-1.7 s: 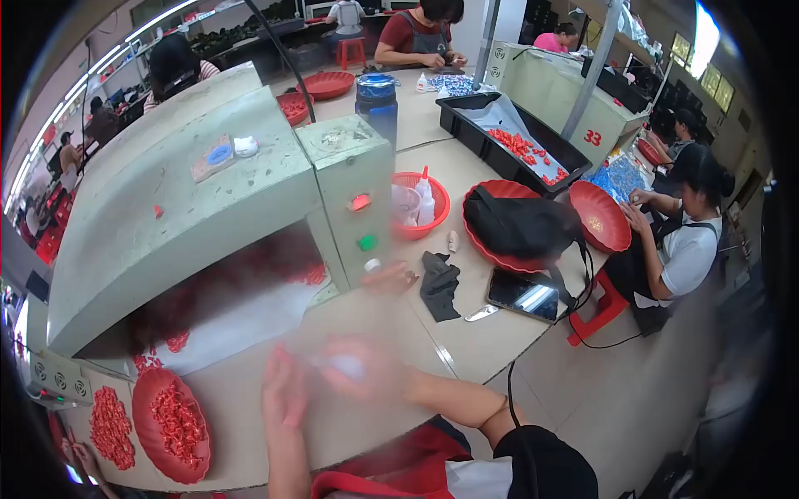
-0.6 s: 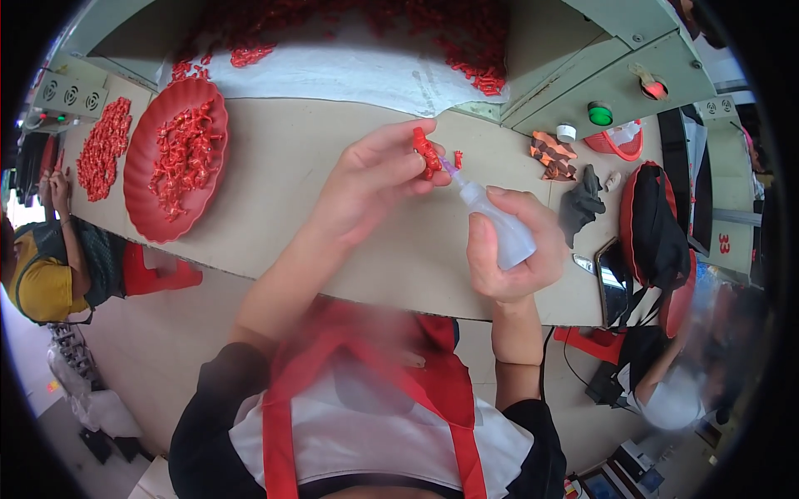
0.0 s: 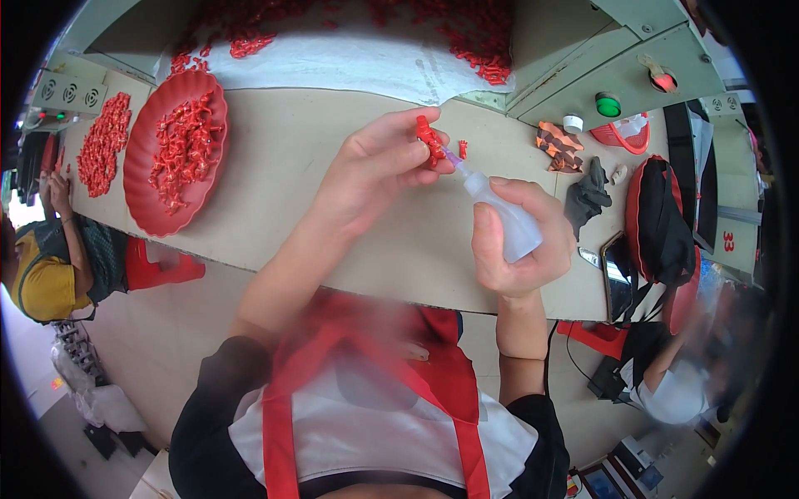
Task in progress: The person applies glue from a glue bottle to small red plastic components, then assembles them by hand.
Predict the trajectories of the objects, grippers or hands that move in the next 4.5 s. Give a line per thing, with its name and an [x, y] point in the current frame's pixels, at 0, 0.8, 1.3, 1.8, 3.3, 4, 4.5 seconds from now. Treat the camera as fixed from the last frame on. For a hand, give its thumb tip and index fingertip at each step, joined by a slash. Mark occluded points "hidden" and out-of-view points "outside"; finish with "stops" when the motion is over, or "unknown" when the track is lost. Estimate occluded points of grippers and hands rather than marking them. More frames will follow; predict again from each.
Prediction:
translucent glue bottle with purple nozzle: [508, 223] [508, 224] [505, 226] [505, 225] [498, 151] [522, 167] [536, 183]
red plastic toy body: [429, 141] [431, 142] [430, 143] [431, 145] [373, 96] [430, 141] [444, 148]
left hand: [417, 147]/[431, 109] [419, 147]/[434, 113] [418, 148]/[434, 113] [420, 150]/[435, 115] [358, 101]/[374, 74] [416, 139]/[436, 116] [433, 150]/[448, 126]
right hand: [476, 204]/[503, 184] [476, 206]/[503, 185] [473, 205]/[499, 189] [473, 206]/[497, 188] [484, 146]/[484, 128] [487, 164]/[484, 141] [487, 162]/[495, 137]

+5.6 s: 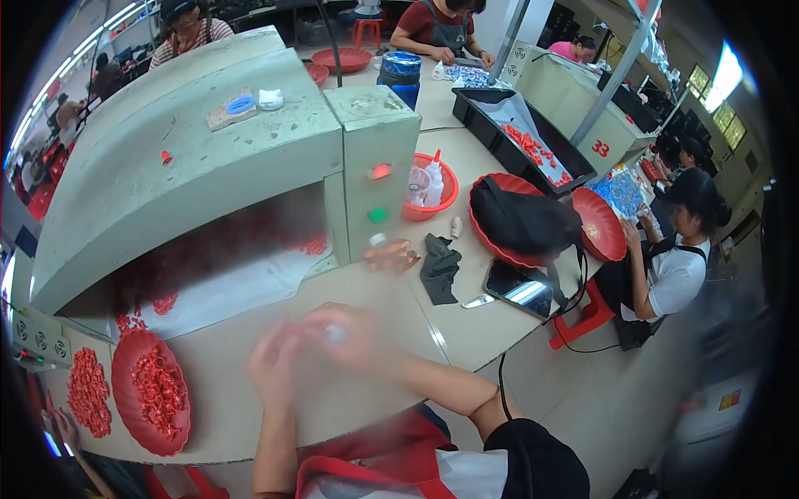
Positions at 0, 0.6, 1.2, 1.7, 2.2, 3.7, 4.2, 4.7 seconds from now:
translucent glue bottle with purple nozzle: [335, 333] [338, 324] [335, 318] [334, 319] [331, 314] [339, 319] [335, 318] [354, 300]
red plastic toy body: hidden [288, 339] [287, 341] [284, 343] [286, 344] [294, 346] [291, 345] [285, 314]
small red plastic toy limb: hidden hidden hidden hidden hidden [302, 338] [295, 323] [288, 308]
left hand: [292, 337]/[283, 316] [286, 345]/[286, 322] [283, 344]/[287, 331] [278, 350]/[284, 335] [281, 349]/[287, 335] [287, 351]/[296, 331] [279, 353]/[296, 332] [289, 323]/[288, 306]
right hand: [314, 332]/[306, 319] [313, 330]/[307, 326] [308, 331]/[306, 329] [307, 335]/[303, 331] [307, 332]/[303, 327] [311, 334]/[308, 331] [309, 333]/[306, 328] [346, 318]/[333, 288]

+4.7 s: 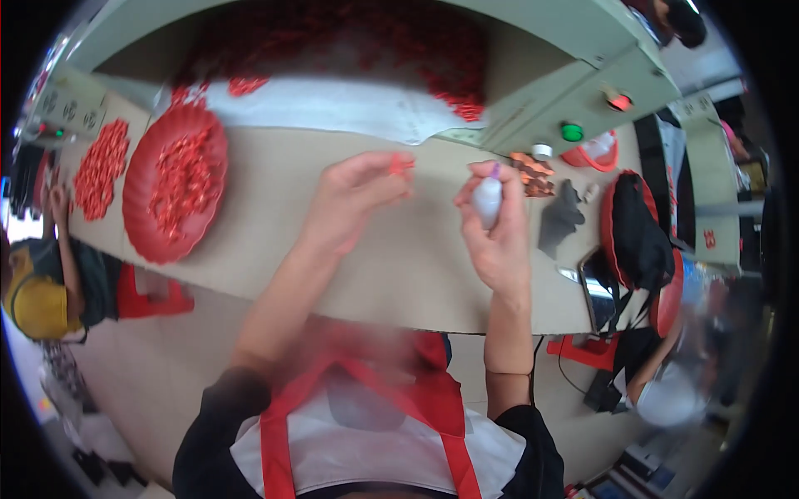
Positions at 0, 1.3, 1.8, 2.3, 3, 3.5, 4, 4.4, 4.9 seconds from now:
translucent glue bottle with purple nozzle: [487, 200] [459, 240] [462, 238] [465, 235] [353, 167] [403, 235] [418, 242] [429, 225] [425, 224]
red plastic toy body: [399, 168] [395, 172] [396, 174] [393, 170] [274, 206] [331, 216] [352, 219] stops
small red plastic toy limb: [407, 163] [396, 159] [397, 161] [395, 157] [269, 197] hidden hidden hidden hidden
small red plastic toy limb: hidden hidden hidden hidden hidden [347, 234] [365, 228] [374, 221] [371, 221]
left hand: [400, 181]/[406, 161] [403, 188]/[394, 163] [404, 188]/[396, 162] [398, 183]/[390, 156] [283, 219]/[275, 195] [334, 233]/[327, 204] [350, 232]/[351, 204] [356, 230]/[356, 201] [358, 231]/[356, 202]
right hand: [463, 211]/[473, 172] [430, 231]/[452, 209] unknown

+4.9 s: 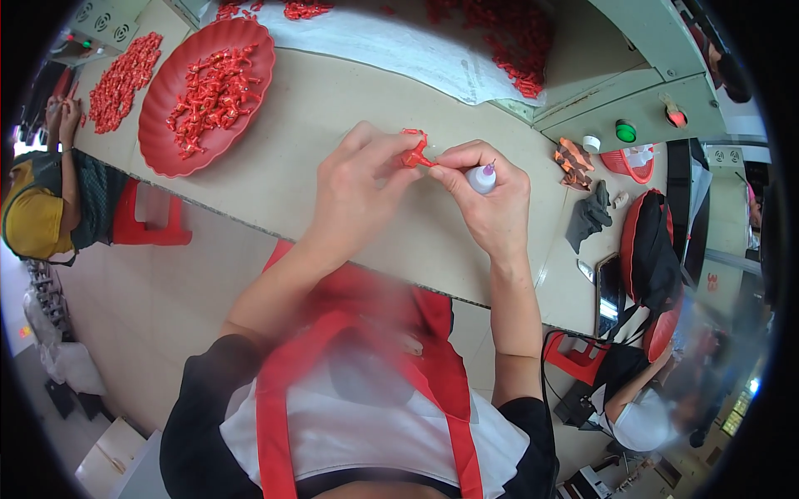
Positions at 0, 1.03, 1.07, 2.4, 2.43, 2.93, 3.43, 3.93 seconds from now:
translucent glue bottle with purple nozzle: [481, 178] [476, 175] [476, 175] [473, 178] [473, 178] [472, 176] [456, 167] [496, 150]
left hand: [409, 169]/[416, 138] [406, 172]/[412, 141] [406, 172]/[411, 141] [404, 171]/[411, 142] [405, 171]/[412, 142] [407, 170]/[414, 143] [403, 164]/[410, 138] [435, 134]/[444, 116]
right hand: [439, 169]/[444, 164] [432, 175]/[437, 165] [432, 175]/[437, 165] [430, 175]/[434, 163] [431, 175]/[435, 163] [430, 174]/[434, 163] [427, 167]/[434, 160] [468, 145]/[473, 140]

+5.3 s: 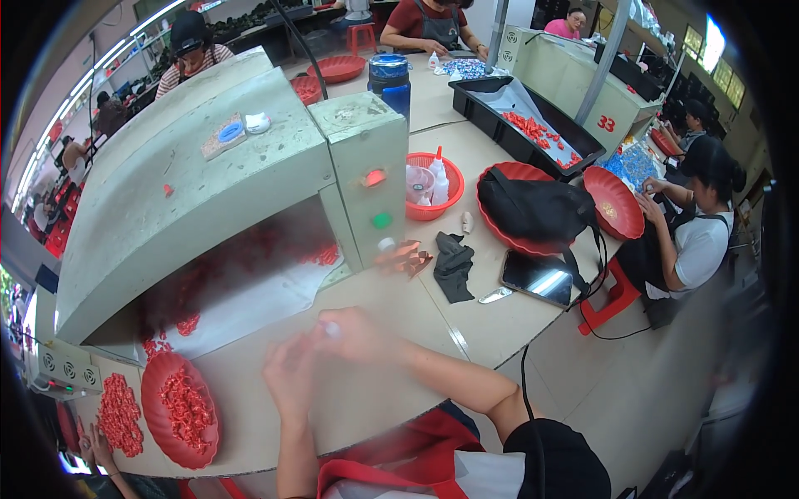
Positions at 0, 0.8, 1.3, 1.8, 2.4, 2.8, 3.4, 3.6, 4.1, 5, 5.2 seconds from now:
translucent glue bottle with purple nozzle: [331, 329] [330, 331] [331, 330] [332, 329] [332, 329] [337, 337] [347, 319] [350, 324] [345, 313] [346, 323] [346, 322]
left hand: [309, 349]/[301, 337] [308, 350]/[301, 337] [310, 349]/[302, 337] [309, 349]/[302, 336] [310, 347]/[302, 335] [313, 356]/[305, 343] [310, 343]/[302, 326] [312, 348]/[305, 330] [309, 340]/[301, 324] [197, 300]/[192, 292] [207, 269]/[201, 269]

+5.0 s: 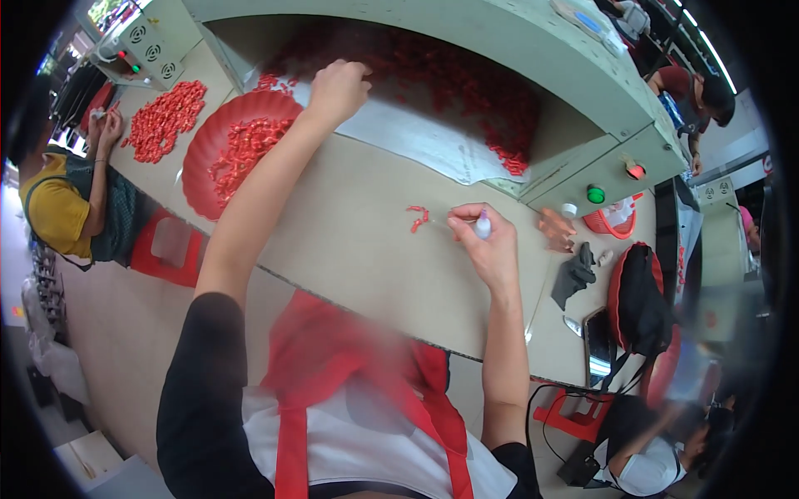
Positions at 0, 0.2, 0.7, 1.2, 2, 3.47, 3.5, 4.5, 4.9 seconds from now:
translucent glue bottle with purple nozzle: [482, 227] [478, 225] [466, 219] [513, 229] [500, 264] stops
red plastic toy body: hidden hidden hidden [446, 182] [453, 195] stops
left hand: [363, 84]/[363, 74] [385, 72]/[377, 67] [377, 78]/[374, 64] [432, 178]/[453, 169] [444, 196]/[453, 178] stops
right hand: [455, 222]/[458, 217] [457, 219]/[462, 214] [448, 213]/[455, 202] [492, 231]/[511, 202] [476, 249]/[504, 232] stops

